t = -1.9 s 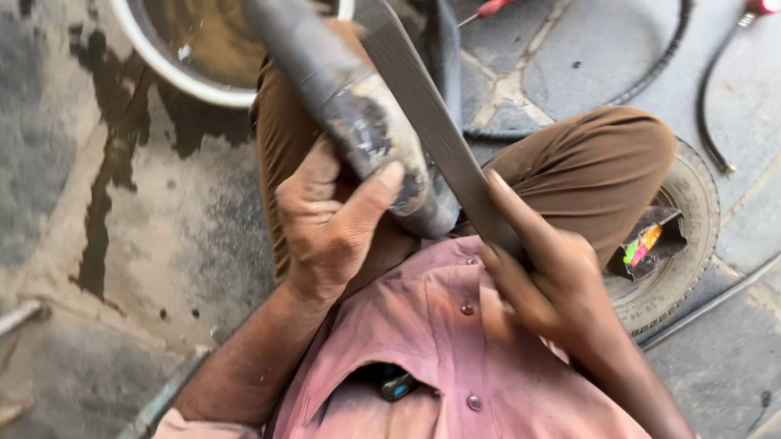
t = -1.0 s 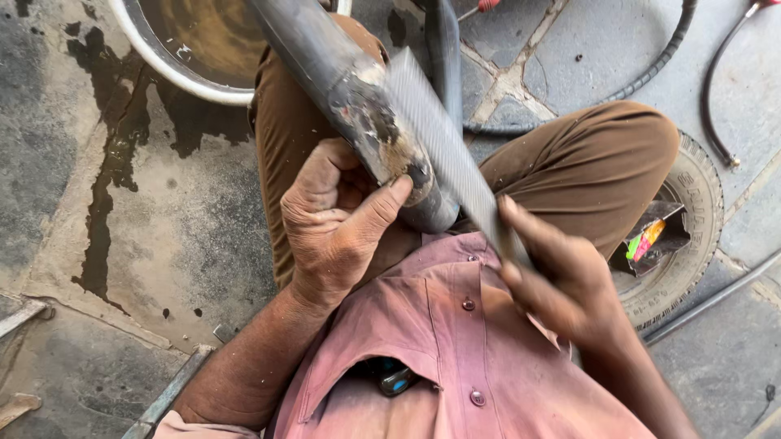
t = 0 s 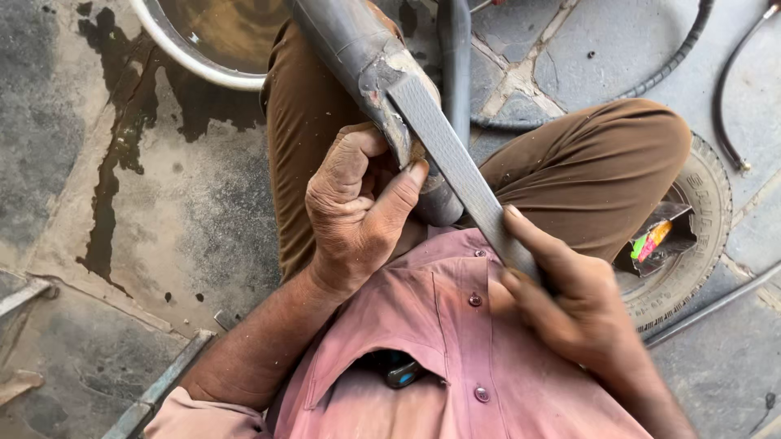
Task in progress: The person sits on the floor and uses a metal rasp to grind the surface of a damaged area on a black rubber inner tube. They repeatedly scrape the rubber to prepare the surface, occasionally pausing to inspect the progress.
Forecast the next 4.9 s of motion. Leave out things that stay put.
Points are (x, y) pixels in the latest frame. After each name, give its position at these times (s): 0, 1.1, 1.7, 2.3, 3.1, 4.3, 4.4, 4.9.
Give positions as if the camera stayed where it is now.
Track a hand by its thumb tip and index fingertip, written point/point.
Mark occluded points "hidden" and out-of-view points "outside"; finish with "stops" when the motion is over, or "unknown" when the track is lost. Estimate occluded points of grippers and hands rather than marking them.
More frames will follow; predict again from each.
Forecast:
black rubber inner tube with worn patch: (369, 67) (355, 79) (362, 66) (356, 69) (350, 54) (347, 73) (354, 70) (347, 82)
flat metal rasp: (458, 168) (413, 99) (454, 150) (418, 109) (437, 153) (423, 112) (444, 172) (440, 174)
left hand: (414, 169)/(402, 155) (411, 170)/(403, 147) (413, 167)/(402, 144) (416, 167)/(407, 156) (405, 163)/(393, 147) (399, 176)/(390, 131) (403, 179)/(396, 132) (398, 194)/(384, 125)
right hand: (505, 268)/(511, 197) (469, 217)/(475, 154) (498, 260)/(509, 192) (467, 223)/(476, 159) (486, 260)/(485, 187) (485, 234)/(481, 165) (500, 264)/(493, 198) (497, 263)/(486, 199)

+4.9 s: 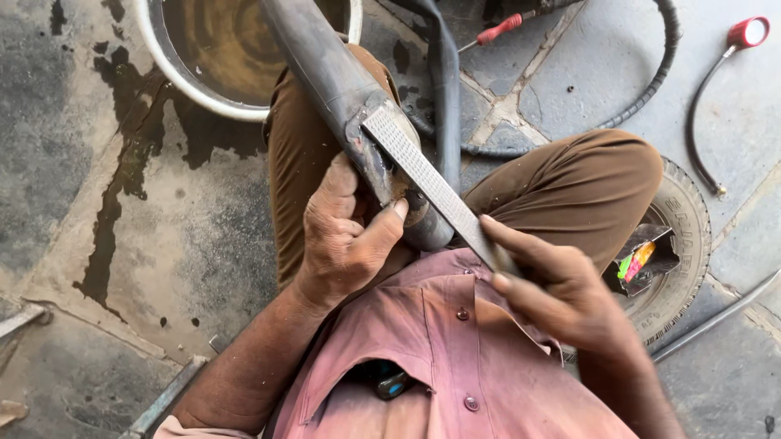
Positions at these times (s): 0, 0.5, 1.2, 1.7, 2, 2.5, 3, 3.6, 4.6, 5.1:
black rubber inner tube with worn patch: (350, 104) (336, 88) (323, 88) (334, 97) (356, 100) (550, 79) (383, 132) (396, 136) (399, 158) (392, 163)
flat metal rasp: (436, 189) (412, 179) (406, 149) (410, 69) (422, 80) (441, 98) (460, 117) (462, 115) (485, 139) (489, 140)
left hand: (397, 206)/(384, 143) (387, 209)/(377, 145) (383, 202)/(376, 146) (371, 198)/(368, 160) (396, 207)/(398, 169) (522, 231)/(530, 187) (430, 227)/(391, 183) (443, 243)/(409, 195) (444, 219)/(433, 198) (416, 220)/(411, 214)
right hand: (491, 273)/(479, 213) (473, 272)/(463, 212) (458, 244)/(456, 181) (430, 170)/(420, 122) (408, 140)/(392, 130) (332, 158)/(321, 129) (441, 172)/(424, 167) (445, 189)/(420, 170) (437, 232)/(416, 199) (431, 236)/(419, 210)

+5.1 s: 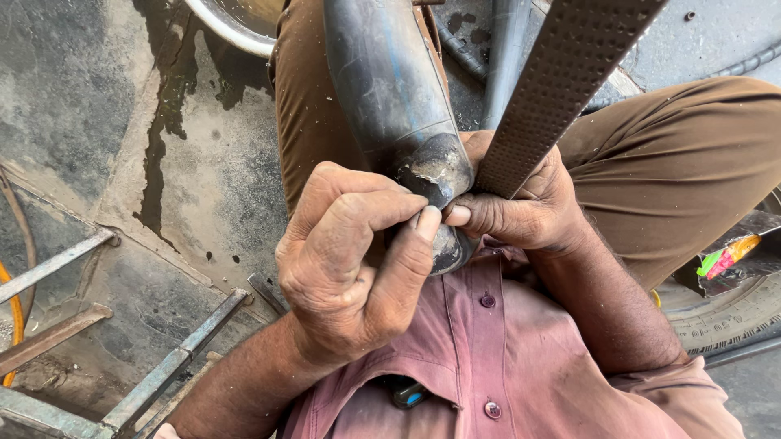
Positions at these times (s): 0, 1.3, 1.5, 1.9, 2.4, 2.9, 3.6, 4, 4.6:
flat metal rasp: (561, 85) (562, 93) (560, 99) (569, 101) (570, 106) (565, 108) (559, 108) (554, 108) (555, 102)
left hand: (425, 211)/(414, 207) (415, 219)/(405, 194) (427, 207)/(406, 199) (404, 200)/(399, 193) (410, 216)/(403, 194) (433, 208)/(407, 213) (407, 214)/(408, 189) (428, 198)/(396, 214) (390, 209)/(371, 214)
right hand: (456, 219)/(445, 183) (459, 213)/(450, 176) (459, 216)/(453, 181) (463, 217)/(458, 178) (461, 216)/(459, 179) (466, 217)/(460, 178) (464, 213)/(462, 178) (462, 216)/(454, 177) (467, 205)/(464, 180)

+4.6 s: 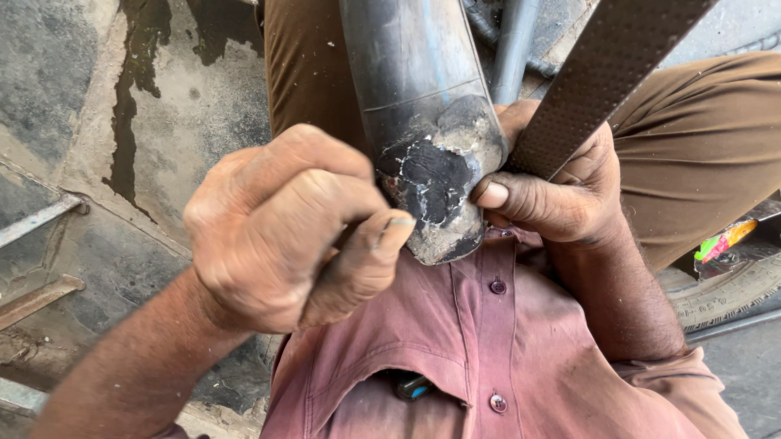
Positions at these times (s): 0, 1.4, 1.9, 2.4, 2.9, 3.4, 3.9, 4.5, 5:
black rubber inner tube with worn patch: (425, 98) (436, 91) (429, 82) (418, 74) (403, 21) (403, 17) outside (379, 2) (369, 10)
flat metal rasp: (598, 79) (646, 81) (635, 78) (586, 65) (516, 72) (514, 47) (506, 81) (485, 135) (462, 81)
left hand: (408, 202)/(383, 207) (453, 223)/(467, 153) (440, 218)/(457, 142) (431, 200)/(441, 137) (453, 202)/(445, 138) (446, 192)/(448, 121) (439, 180)/(434, 108) (437, 179)/(437, 135) (438, 169)/(443, 146)
right hand: (486, 196)/(481, 167) (495, 182)/(532, 108) (500, 176)/(525, 108) (531, 132)/(550, 55) (544, 241)/(584, 149) (543, 209)/(586, 122) (550, 272)/(583, 175) (527, 294)/(547, 205) (512, 257)/(534, 166)

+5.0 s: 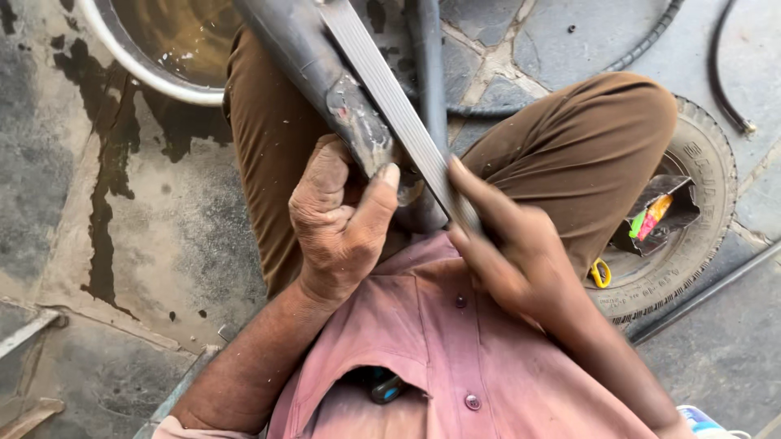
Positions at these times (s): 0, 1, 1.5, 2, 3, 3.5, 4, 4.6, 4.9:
flat metal rasp: (397, 112) (401, 93) (413, 114) (427, 126) (423, 145) (414, 134) (395, 100) (409, 106) (401, 103)
left hand: (389, 168)/(388, 149) (392, 170)/(391, 151) (389, 169)/(391, 150) (380, 174)/(369, 119) (386, 172)/(373, 125) (390, 176)/(389, 138) (379, 167)/(377, 129) (378, 171)/(373, 132) (389, 170)/(390, 151)
right hand: (463, 235)/(460, 162) (463, 217)/(464, 146) (473, 240)/(472, 167) (489, 252)/(483, 176) (474, 257)/(470, 181) (469, 254)/(468, 184) (458, 225)/(455, 156) (471, 227)/(469, 160) (461, 224)/(458, 156)

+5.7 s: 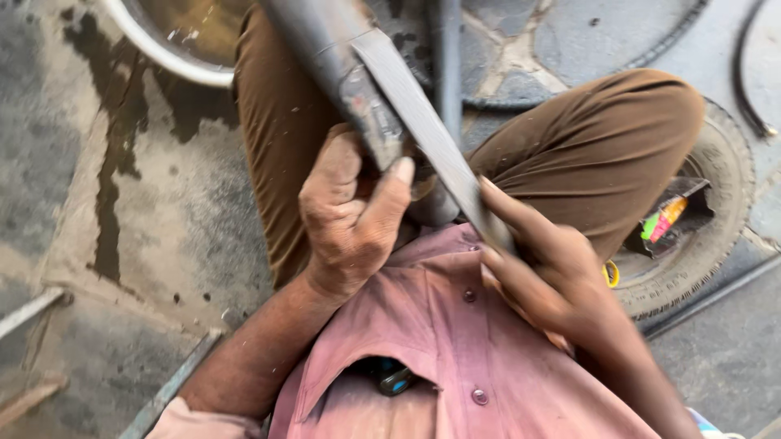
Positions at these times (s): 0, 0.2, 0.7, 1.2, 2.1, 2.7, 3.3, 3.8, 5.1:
black rubber inner tube with worn patch: (339, 61) (331, 60) (340, 84) (344, 102) (339, 112) (306, 81) (321, 103) (338, 82) (330, 91)
flat metal rasp: (430, 137) (408, 90) (419, 57) (419, 56) (421, 62) (402, 100) (416, 186) (434, 155) (428, 123)
left hand: (402, 163)/(402, 152) (393, 166)/(389, 142) (385, 192)/(375, 137) (391, 196)/(378, 145) (390, 206)/(375, 153) (382, 184)/(359, 127) (381, 193)/(369, 149) (399, 178)/(393, 157) (396, 191)/(380, 146)
right hand: (489, 254)/(487, 180) (472, 212)/(471, 142) (429, 122)/(426, 64) (412, 127)/(394, 96) (400, 126)/(387, 85) (488, 235)/(486, 163) (477, 287)/(468, 223) (493, 270)/(488, 198) (502, 253)/(504, 180)

